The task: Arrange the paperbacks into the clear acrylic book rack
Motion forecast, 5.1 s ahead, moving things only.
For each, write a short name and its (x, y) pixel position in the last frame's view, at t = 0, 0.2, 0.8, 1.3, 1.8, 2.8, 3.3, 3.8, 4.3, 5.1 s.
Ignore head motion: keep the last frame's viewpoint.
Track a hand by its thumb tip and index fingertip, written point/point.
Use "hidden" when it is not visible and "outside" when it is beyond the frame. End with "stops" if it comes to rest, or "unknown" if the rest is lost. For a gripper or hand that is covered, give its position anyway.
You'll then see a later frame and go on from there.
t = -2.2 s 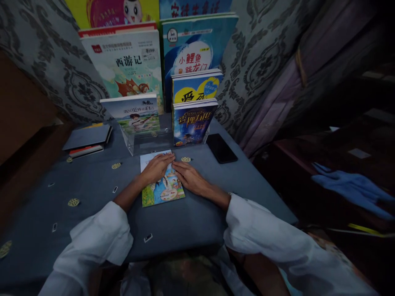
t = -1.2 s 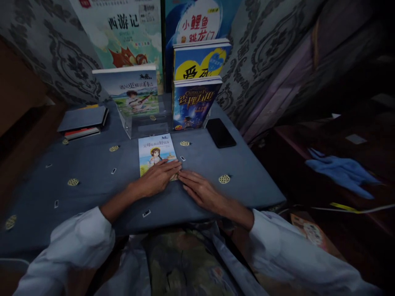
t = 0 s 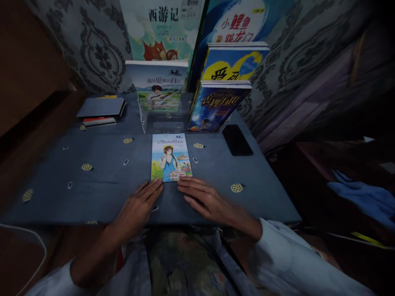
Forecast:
paperback with girl in straw hat on cover: (170, 157) (170, 157) (170, 157) (170, 157) (170, 157) (149, 153) (150, 151) (151, 150) (149, 154) (153, 163)
left hand: (147, 201)/(166, 186) (148, 199)/(166, 185) (148, 199)/(165, 186) (161, 168)/(159, 155) (162, 149)/(160, 139) (170, 158)/(168, 151) (170, 156)/(169, 153) (170, 157)/(169, 152) (154, 150)/(150, 146) (151, 155)/(139, 152)
right hand: (185, 198)/(174, 190) (161, 204)/(150, 183) (153, 151)/(149, 141) (169, 148)/(169, 138) (180, 143)/(179, 135) (186, 145)/(180, 142) (188, 145)/(179, 140) (178, 156)/(171, 154) (177, 158)/(175, 155) (170, 161)/(170, 155)

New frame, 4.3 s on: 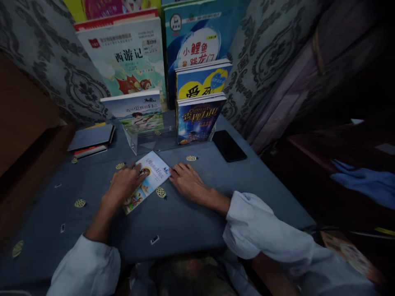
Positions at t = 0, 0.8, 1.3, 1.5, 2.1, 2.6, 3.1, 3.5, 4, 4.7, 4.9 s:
paperback with girl in straw hat on cover: (141, 179) (146, 188) (147, 179) stops
left hand: (146, 173)/(142, 169) (144, 179)/(132, 177) (143, 169)/(131, 168) (144, 167)/(132, 165) (139, 169)/(134, 162) (143, 171)/(142, 164) (161, 202)/(165, 186) (160, 199)/(163, 191) (161, 199)/(163, 192) (158, 165)/(160, 156) (158, 168)/(159, 157)
right hand: (170, 177)/(169, 174) (164, 181)/(164, 175) (159, 166)/(157, 160) (158, 163)/(157, 157) (160, 165)/(157, 159) (162, 163)/(157, 159) (165, 176)/(158, 169) (164, 184)/(158, 178) (162, 193)/(158, 177) (164, 199)/(158, 174) (164, 199)/(158, 175)

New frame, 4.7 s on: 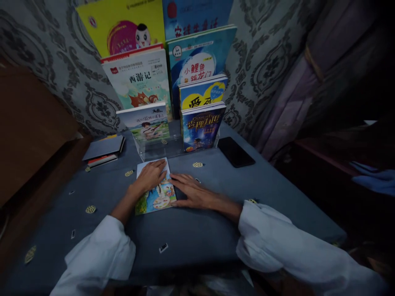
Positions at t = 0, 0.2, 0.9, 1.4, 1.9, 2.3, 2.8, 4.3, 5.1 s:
paperback with girl in straw hat on cover: (155, 184) (155, 184) (153, 186) (154, 193) (152, 176) (148, 147) (141, 113) (150, 122) (148, 121)
right hand: (171, 206)/(165, 181) (172, 206)/(166, 181) (171, 200)/(166, 181) (171, 197)/(166, 178) (174, 177)/(168, 173) (170, 150)/(167, 151) (164, 111)/(159, 110) (168, 118)/(164, 122) (166, 120)/(162, 114)

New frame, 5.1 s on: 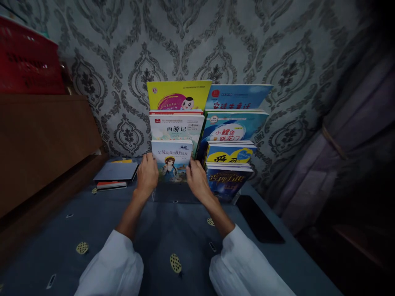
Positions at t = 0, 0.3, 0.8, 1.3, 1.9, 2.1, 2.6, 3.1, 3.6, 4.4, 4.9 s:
plain gray-blue book: (116, 171) (116, 171) (116, 171) (116, 171) (116, 171) (116, 171) (114, 171) (114, 172) (110, 181) (132, 229) (180, 252)
left hand: (153, 160)/(155, 160) (154, 160)/(155, 160) (153, 160)/(153, 158) (154, 161)/(154, 155) (132, 176)/(128, 169) (136, 180)/(131, 171) (127, 186)/(125, 180) (119, 184)/(123, 182) (114, 197)/(119, 192) (147, 253)/(154, 239) outside
right hand: (187, 166)/(184, 158) (187, 166)/(184, 159) (188, 166)/(184, 159) (190, 165)/(185, 159) (199, 161)/(192, 150) (199, 160)/(191, 150) (198, 164)/(188, 154) (192, 175)/(181, 167) (161, 218)/(161, 220) (175, 244)/(167, 235) (191, 244)/(184, 237)

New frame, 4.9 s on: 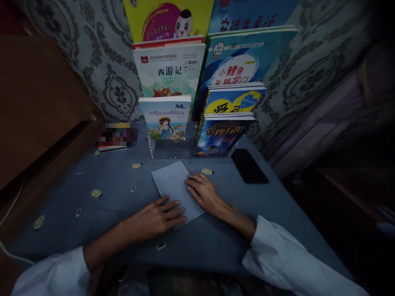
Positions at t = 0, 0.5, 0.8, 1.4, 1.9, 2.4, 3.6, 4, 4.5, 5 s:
left hand: (172, 225)/(185, 221) (156, 193)/(164, 180) (163, 177)/(165, 168) (177, 172)/(188, 165) (179, 173)/(189, 169) (183, 185)/(194, 186) (149, 184)/(159, 182) (143, 213)/(159, 212) (157, 221)/(174, 221) (185, 221)/(199, 221)
right hand: (188, 186)/(182, 183) (186, 190)/(180, 187) (187, 185)/(180, 179) (186, 185)/(180, 178) (193, 176)/(186, 166) (193, 175)/(185, 169) (187, 182)/(181, 174) stops

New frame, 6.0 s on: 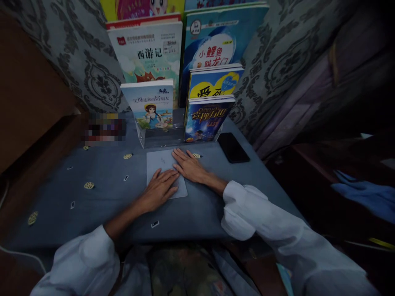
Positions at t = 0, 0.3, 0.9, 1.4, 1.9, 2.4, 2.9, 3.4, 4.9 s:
plain gray-blue book: (165, 173) (165, 175) (162, 200) (159, 212) (162, 158) (165, 166) stops
left hand: (177, 188)/(180, 175) (156, 169)/(155, 157) (152, 188)/(154, 172) (151, 199)/(154, 182) (149, 175)/(151, 172) (153, 177)/(151, 167) (155, 162)/(154, 156) (159, 157)/(162, 150) (169, 168)/(183, 167)
right hand: (174, 165)/(170, 154) (175, 174)/(171, 162) (187, 241)/(173, 198) (178, 228)/(170, 220) (177, 168)/(181, 175) (176, 171)/(181, 177) (175, 172)/(181, 169) (173, 172)/(173, 160) (173, 175)/(172, 153)

